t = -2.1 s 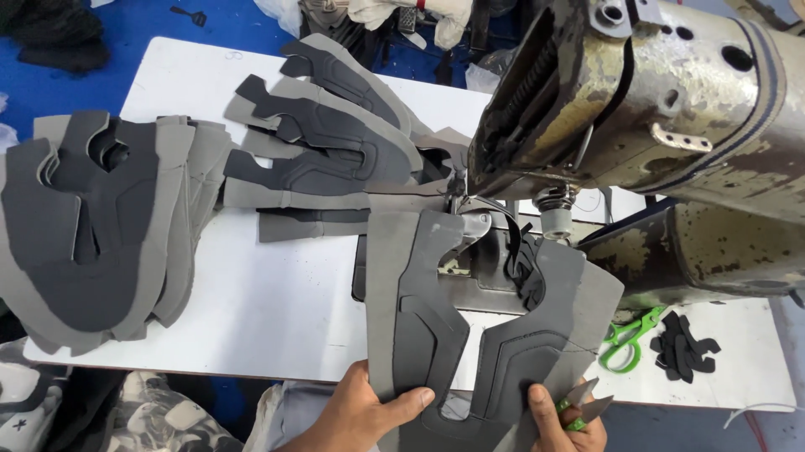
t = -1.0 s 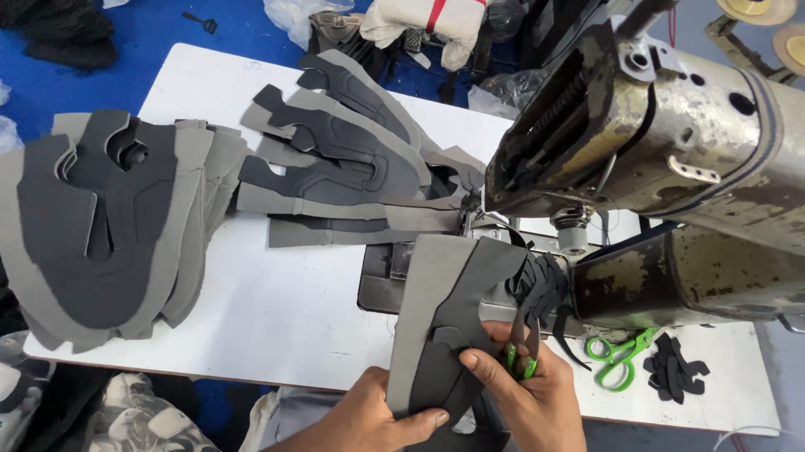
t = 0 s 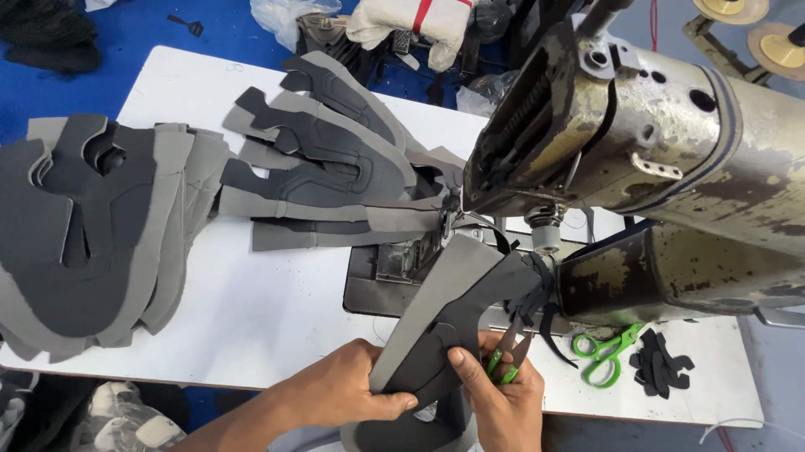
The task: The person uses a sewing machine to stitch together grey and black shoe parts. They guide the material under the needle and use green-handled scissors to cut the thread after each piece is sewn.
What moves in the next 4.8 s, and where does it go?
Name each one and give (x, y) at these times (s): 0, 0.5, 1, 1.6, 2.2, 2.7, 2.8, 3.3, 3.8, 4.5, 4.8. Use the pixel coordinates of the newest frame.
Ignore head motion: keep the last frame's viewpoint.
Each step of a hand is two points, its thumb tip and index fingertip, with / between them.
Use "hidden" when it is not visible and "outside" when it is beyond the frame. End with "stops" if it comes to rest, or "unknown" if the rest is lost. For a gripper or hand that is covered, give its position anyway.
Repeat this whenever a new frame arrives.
green-handled thread snips: (506, 359) (506, 357) (502, 360) (471, 322) (451, 281) (472, 264) (473, 265) (478, 265) (476, 261) (569, 346) (549, 330)
grey and black shoe upper: (440, 349) (440, 342) (443, 328) (400, 306) (385, 257) (393, 268) (392, 269) (398, 268) (409, 258) (464, 270) (460, 269)
left hand: (405, 405)/(402, 389) (403, 400)/(399, 385) (442, 345)/(425, 324) (432, 275)/(434, 269) (424, 237)/(434, 234) (430, 234)/(432, 236) (425, 243)/(430, 241) (426, 248)/(424, 237) (429, 229)/(418, 218) (438, 248)/(438, 248) (444, 262)/(442, 260)
right hand: (458, 351)/(463, 342) (458, 348)/(465, 337) (458, 343)/(471, 339) (435, 315)/(442, 326) (416, 266)/(417, 284) (438, 258)/(442, 277) (440, 259)/(446, 280) (447, 260)/(445, 271) (449, 243)/(441, 274) (519, 326)/(544, 304) (496, 323)/(527, 293)

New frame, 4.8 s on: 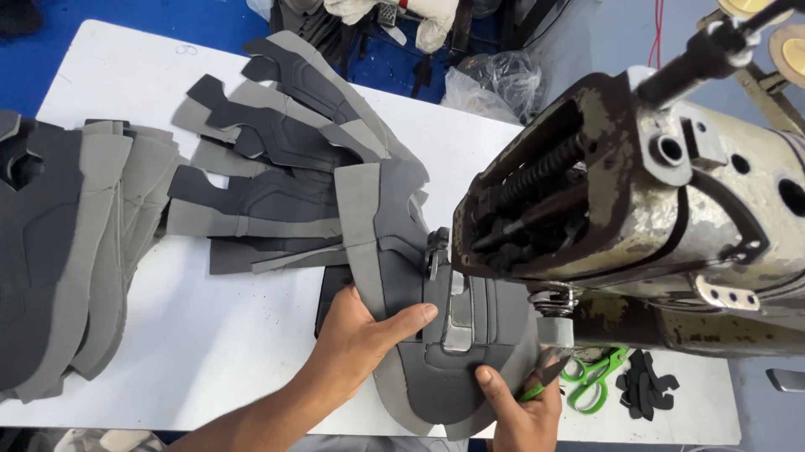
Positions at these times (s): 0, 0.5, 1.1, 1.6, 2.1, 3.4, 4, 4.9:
green-handled thread snips: (540, 380) (537, 402) (539, 367) (484, 387) (444, 401) (350, 389) (506, 323) (494, 326)
grey and black shoe upper: (447, 314) (443, 310) (448, 282) (451, 268) (448, 266) (430, 283) (416, 286) (415, 268)
grey and black shoe upper: (327, 249) (327, 249) (327, 249) (327, 249) (336, 168) (288, 129) (306, 113) (306, 113)
left hand: (427, 312)/(426, 303) (419, 322)/(418, 298) (430, 292)/(423, 285) (426, 280)/(422, 256) (371, 233)/(343, 166) (243, 201)/(241, 146) (419, 299)/(410, 257) (418, 270)/(421, 235)
right hand: (482, 368)/(518, 332) (467, 387)/(519, 340) (477, 347)/(509, 319) (525, 350)/(486, 343) (458, 367)/(438, 362) (311, 398)/(326, 351) (477, 310)/(487, 283) (467, 308)/(480, 285)

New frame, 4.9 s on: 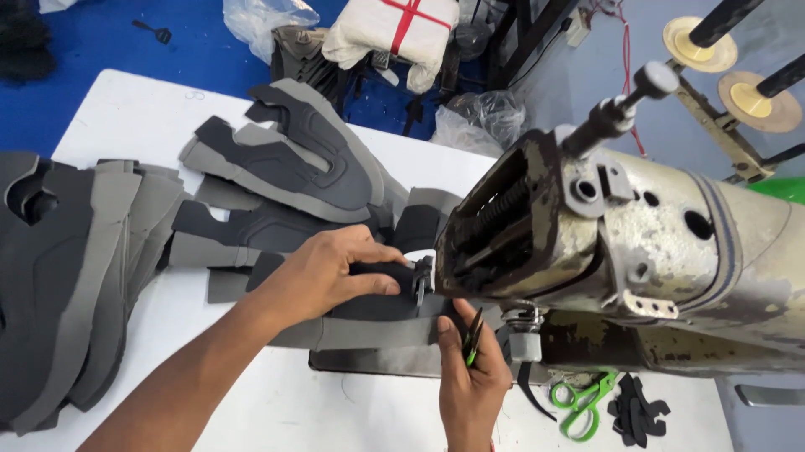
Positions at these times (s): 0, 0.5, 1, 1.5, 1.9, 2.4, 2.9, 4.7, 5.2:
green-handled thread snips: (472, 342) (493, 385) (507, 362) (507, 341) (468, 358) (487, 324) (487, 338) hidden (358, 438)
grey and black shoe upper: (396, 289) (410, 295) (412, 288) (417, 274) (405, 296) (407, 286) (415, 279) (393, 277) (393, 277)
grey and black shoe upper: (48, 279) (48, 279) (48, 279) (48, 279) (48, 279) (48, 279) (48, 279) (37, 288) (57, 351)
left hand: (397, 289)/(401, 258) (398, 361)/(393, 305) (401, 350)/(394, 292) (408, 309)/(407, 256) (403, 294)/(429, 270) (400, 327)/(396, 267) (394, 273)/(427, 241) (19, 321)/outside outside
right hand: (446, 325)/(458, 304) (455, 377)/(477, 334) (472, 357)/(488, 334) (473, 330)/(486, 322) (434, 352)/(445, 326) (459, 309)/(458, 301) (456, 317)/(458, 314) unknown

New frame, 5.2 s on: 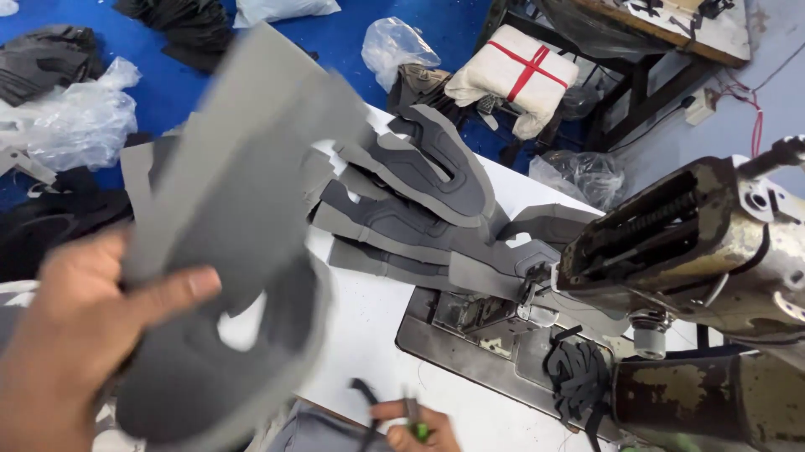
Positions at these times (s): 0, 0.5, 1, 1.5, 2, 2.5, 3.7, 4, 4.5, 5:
green-handled thread snips: (415, 419) outside outside (514, 424) (514, 430) (563, 446) outside outside (543, 403) (553, 433)
grey and black shoe upper: (233, 257) (480, 411) (468, 393) (457, 400) (461, 397) (458, 390) (493, 389) (475, 382) (475, 398) (494, 387)
curved black trim strip: (369, 408) (435, 408) (524, 408) (460, 382) (461, 376) hidden hidden hidden hidden hidden
left hand: (206, 281)/(207, 240) (418, 441)/(411, 404) (450, 422)/(449, 411) (443, 418)/(430, 427) (445, 439)/(444, 411) (442, 426)/(440, 399) (455, 422)/(449, 392) (448, 423)/(440, 388) (443, 441)/(445, 425) (497, 397)/(486, 365)
right hand: (395, 425)/(393, 414) outside (531, 450)/(549, 422) (466, 410)/(483, 385) (469, 412)/(486, 384) (544, 422)/(540, 422) (539, 441)/(552, 427) (580, 424)/(594, 411) (489, 398)/(499, 380) (504, 401)/(519, 398)

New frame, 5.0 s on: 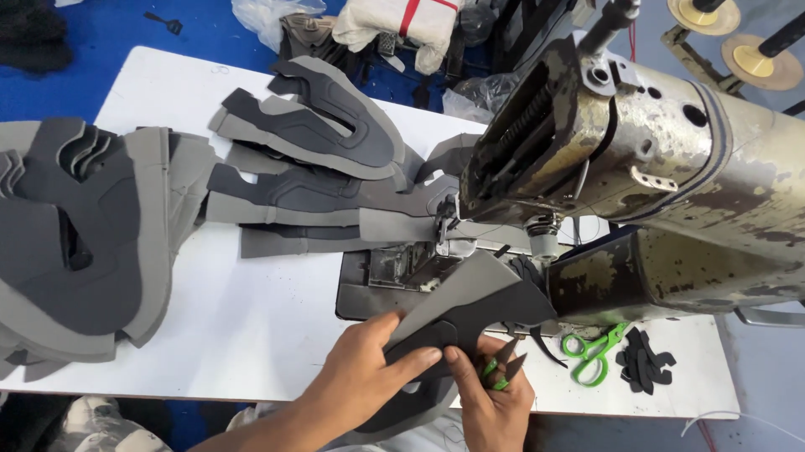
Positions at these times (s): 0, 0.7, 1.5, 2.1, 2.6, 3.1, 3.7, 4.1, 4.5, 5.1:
green-handled thread snips: (499, 369) (464, 330) (444, 275) (465, 271) (466, 266) (529, 291) (549, 341) (541, 359) (537, 357) (537, 327)
grey and black shoe upper: (434, 345) (386, 316) (367, 256) (379, 274) (384, 267) (433, 268) (456, 267) (455, 271) (452, 274) (449, 254)
left hand: (434, 356)/(423, 327) (425, 285)/(418, 287) (416, 232)/(415, 234) (409, 256)/(407, 250) (415, 240)/(413, 235) (425, 241)/(422, 244) (433, 260)/(433, 257) (435, 268)/(432, 258) (435, 275)/(426, 262) (434, 252)/(426, 240)
right hand: (451, 354)/(465, 347) (426, 325)/(431, 333) (409, 263)/(413, 277) (430, 263)/(430, 274) (436, 251)/(428, 267) (497, 265)/(498, 273) (505, 324)/(526, 302) (490, 336)/(524, 304) (482, 347)/(519, 309) (483, 314)/(507, 287)

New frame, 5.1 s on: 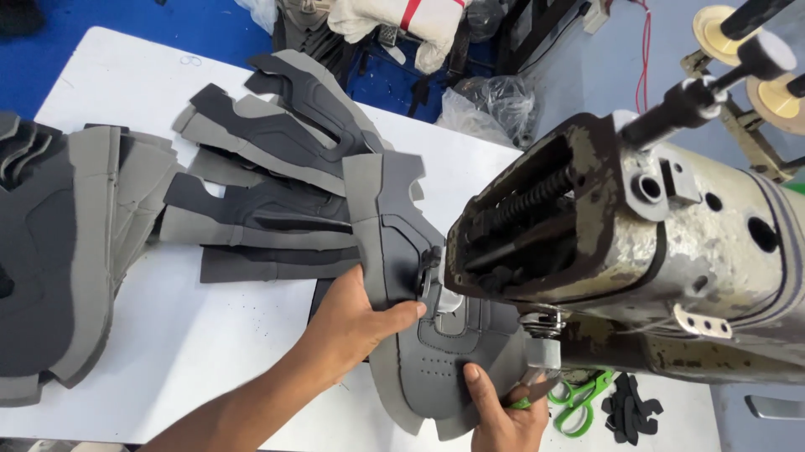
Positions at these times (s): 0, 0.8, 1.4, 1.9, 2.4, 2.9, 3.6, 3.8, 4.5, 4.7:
green-handled thread snips: (528, 393) (439, 419) (384, 359) (319, 287) (391, 331) (461, 372) (498, 323) (496, 322) (492, 371) (500, 365)
grey and black shoe upper: (333, 223) (333, 223) (297, 196) (264, 208) (246, 165) (288, 177) stops
grey and black shoe upper: (438, 301) (434, 281) (427, 290) (427, 290) (427, 290) (421, 282) (401, 284) (402, 276) (424, 284) (426, 282)
left hand: (419, 307)/(412, 285) (363, 252)/(339, 207) (315, 261)/(297, 227) (305, 286)/(281, 256) (239, 219)/(236, 189) (403, 252)/(397, 208) (399, 288)/(399, 250) (401, 281)/(404, 245) (416, 309)/(416, 288) (416, 317)/(414, 288)
right hand: (469, 369)/(500, 339) (457, 381)/(428, 386) (379, 361)/(380, 365) (321, 294)/(314, 308) (303, 341)/(318, 328) (437, 351)/(461, 315) (467, 309)/(472, 291) (465, 309)/(472, 290) (452, 368)/(483, 314) (461, 363)/(489, 312)

